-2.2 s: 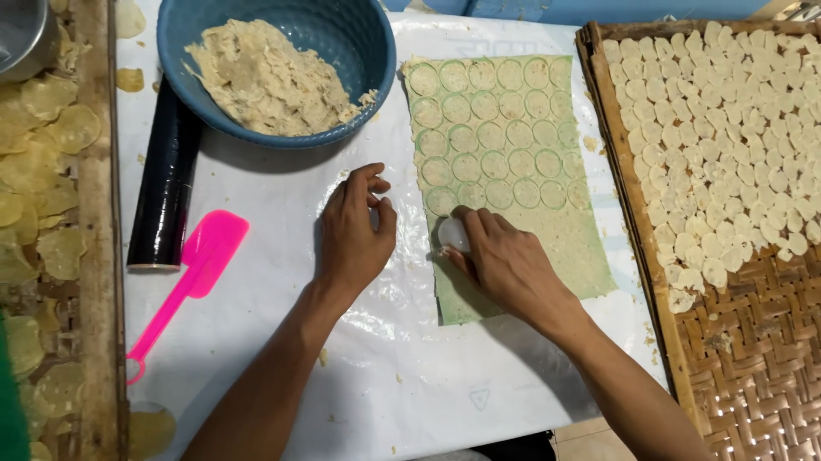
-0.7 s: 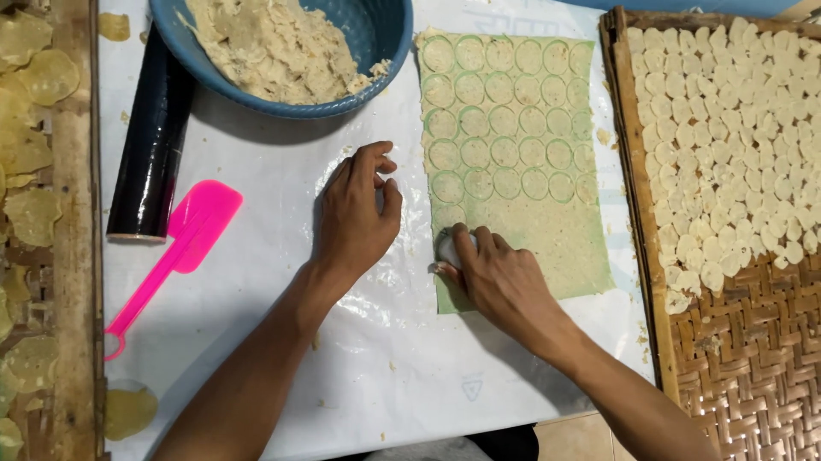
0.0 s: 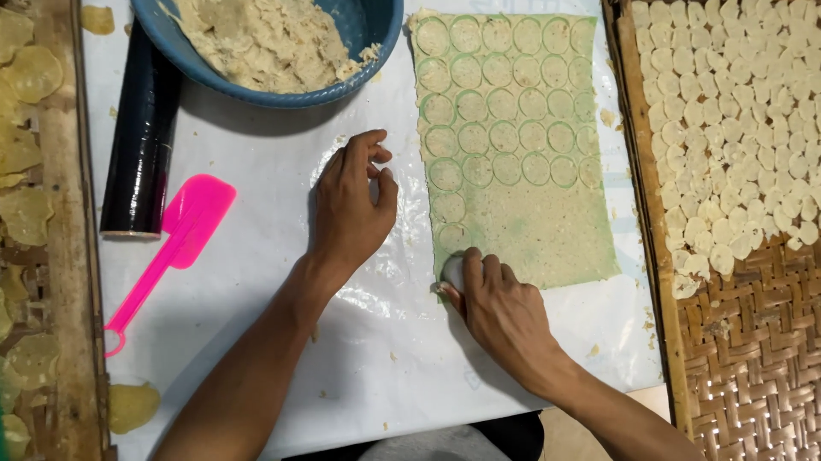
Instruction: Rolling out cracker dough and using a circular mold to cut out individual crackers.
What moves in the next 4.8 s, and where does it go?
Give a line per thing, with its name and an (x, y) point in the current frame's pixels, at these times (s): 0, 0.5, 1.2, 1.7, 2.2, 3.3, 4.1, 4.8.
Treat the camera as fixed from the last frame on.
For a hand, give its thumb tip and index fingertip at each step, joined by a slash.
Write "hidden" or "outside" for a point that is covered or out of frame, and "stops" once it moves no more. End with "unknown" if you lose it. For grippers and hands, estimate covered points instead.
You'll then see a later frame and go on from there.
small white round cutter: (457, 270) (482, 246) (475, 198) (465, 205) (442, 205) (519, 204) (509, 202) (541, 203)
right hand: (445, 283)/(479, 253) (476, 257)/(494, 231) (468, 210)/(487, 183) (459, 221)/(472, 190) (440, 220)/(454, 189) (514, 217)/(529, 191) (502, 209)/(517, 193) (531, 214)/(548, 197)

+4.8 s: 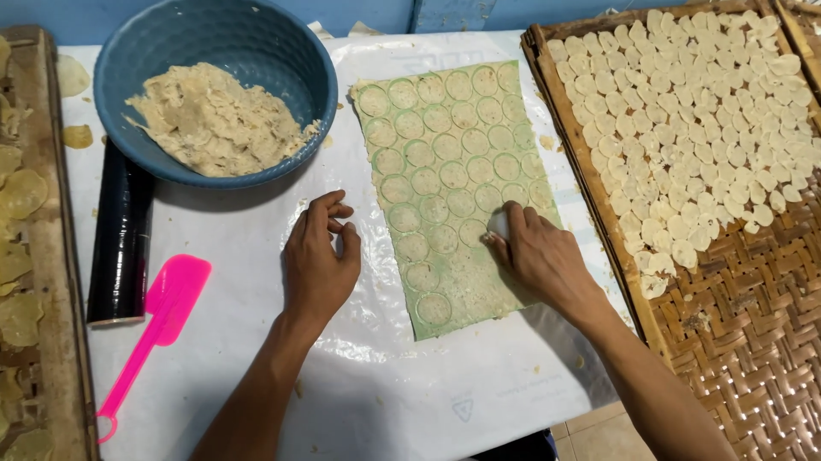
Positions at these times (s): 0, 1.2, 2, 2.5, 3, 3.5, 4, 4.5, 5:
small white round cutter: (500, 224) (528, 221) (536, 218) (551, 217) (550, 215) (461, 271) (448, 265) (450, 268) (483, 265)
right hand: (493, 236)/(507, 217) (526, 234)/(533, 210) (530, 229)/(542, 211) (551, 231)/(559, 213) (548, 223)/(558, 210) (460, 288)/(465, 254) (444, 276)/(458, 249) (447, 278)/(456, 252) (481, 276)/(489, 250)

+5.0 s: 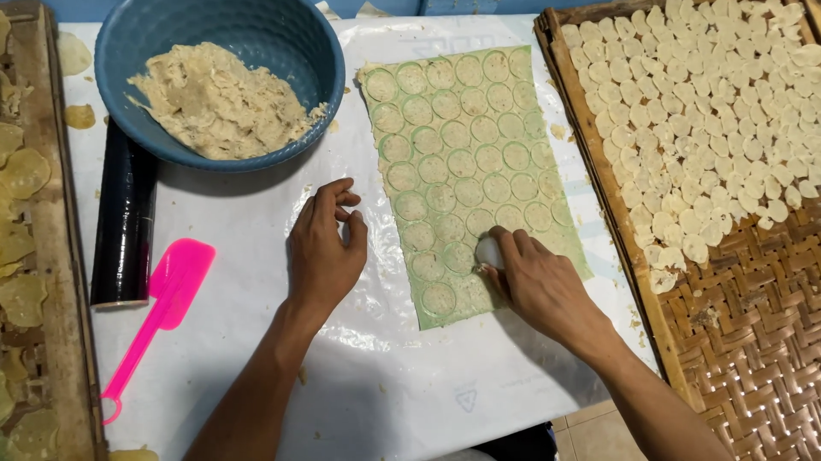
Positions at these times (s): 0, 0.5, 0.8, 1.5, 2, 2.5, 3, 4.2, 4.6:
small white round cutter: (489, 252) (484, 251) (524, 245) (512, 246) (545, 245) (538, 244) (578, 242) (538, 320) (523, 279)
green board with rolled dough: (471, 183) (471, 183) (471, 183) (471, 183) (471, 183) (471, 183) (471, 183) (471, 185) (454, 151)
right hand: (487, 263)/(496, 237) (483, 259)/(492, 238) (522, 256)/(531, 232) (507, 255)/(522, 235) (544, 257)/(552, 234) (534, 255)/(545, 237) (578, 255)/(586, 230) (535, 323)/(534, 311) (510, 284)/(519, 268)

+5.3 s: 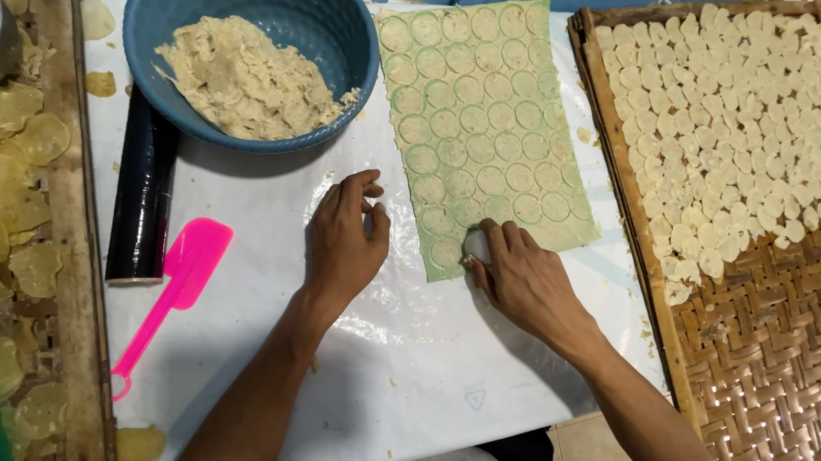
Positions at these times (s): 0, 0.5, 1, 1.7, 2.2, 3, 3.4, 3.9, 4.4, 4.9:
small white round cutter: (477, 245) (477, 246) (476, 240) (509, 241) (506, 240) (534, 231) (549, 232) (567, 231) (562, 230) (631, 226)
right hand: (475, 257)/(487, 226) (475, 264)/(482, 235) (468, 254)/(481, 226) (503, 253)/(513, 226) (498, 250)/(512, 225) (526, 244)/(539, 220) (535, 245)/(542, 219) (554, 242)/(565, 218) (544, 237)/(559, 223) (602, 218)/(626, 203)

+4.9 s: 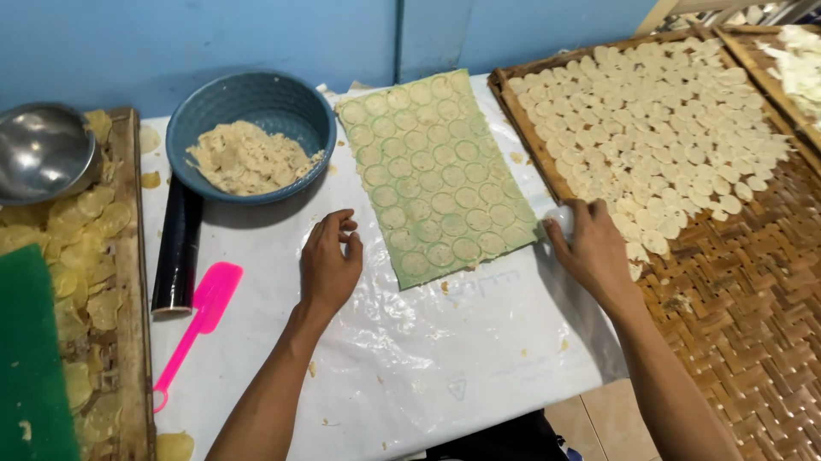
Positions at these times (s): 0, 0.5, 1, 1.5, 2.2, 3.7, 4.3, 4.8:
pink spatula: (205, 314) (205, 314) (250, 348) (250, 364) (507, 227) (504, 185) (503, 187) (497, 189)
left hand: (352, 239)/(353, 217) (257, 326)/(193, 302) (266, 354)/(232, 330) (262, 374)/(236, 347) (389, 293)/(371, 290) (364, 224)/(368, 212) stops
right hand: (547, 223)/(567, 207) (548, 223)/(556, 197) (506, 292)/(523, 252) (416, 359)/(416, 327) (527, 276)/(512, 264) (526, 207)/(525, 202) stops

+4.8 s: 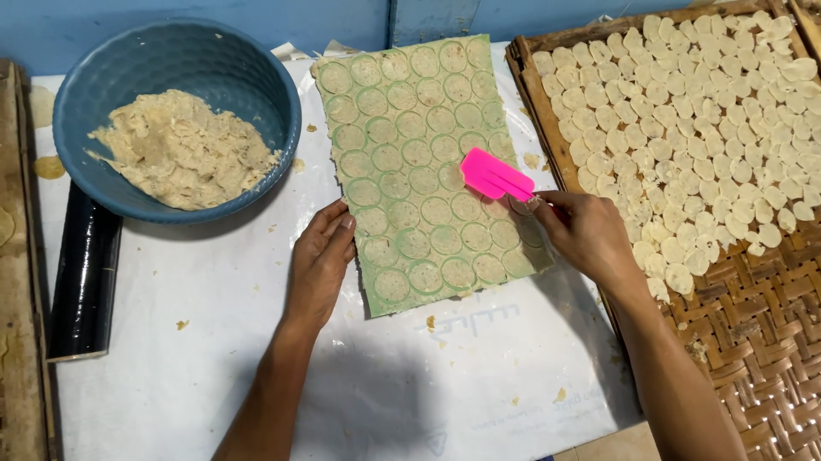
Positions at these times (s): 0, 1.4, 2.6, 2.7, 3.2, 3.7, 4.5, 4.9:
green board with rolled dough: (427, 174) (429, 173) (435, 165) (429, 164) (413, 169) (437, 174) (541, 236) (551, 260)
pink spatula: (512, 184) (505, 187) (707, 311) (717, 304) (728, 308) (766, 305) (702, 303) (577, 254)
round dough cracker: (452, 177) (452, 175) (687, 265) (698, 260) (700, 265) (700, 265) hidden hidden
left hand: (350, 220)/(353, 201) (351, 222)/(351, 202) (328, 201)/(341, 192) (321, 200)/(346, 184) (294, 204)/(324, 196) (336, 215)/(351, 192) (437, 230)/(450, 214) (445, 239)/(459, 217)
right hand: (543, 209)/(539, 203) (530, 215)/(525, 215) (722, 350)/(700, 348) (727, 345)/(708, 341) (737, 342)/(739, 334) (773, 351)/(786, 324) (712, 350)/(714, 329) (602, 298)/(598, 273)

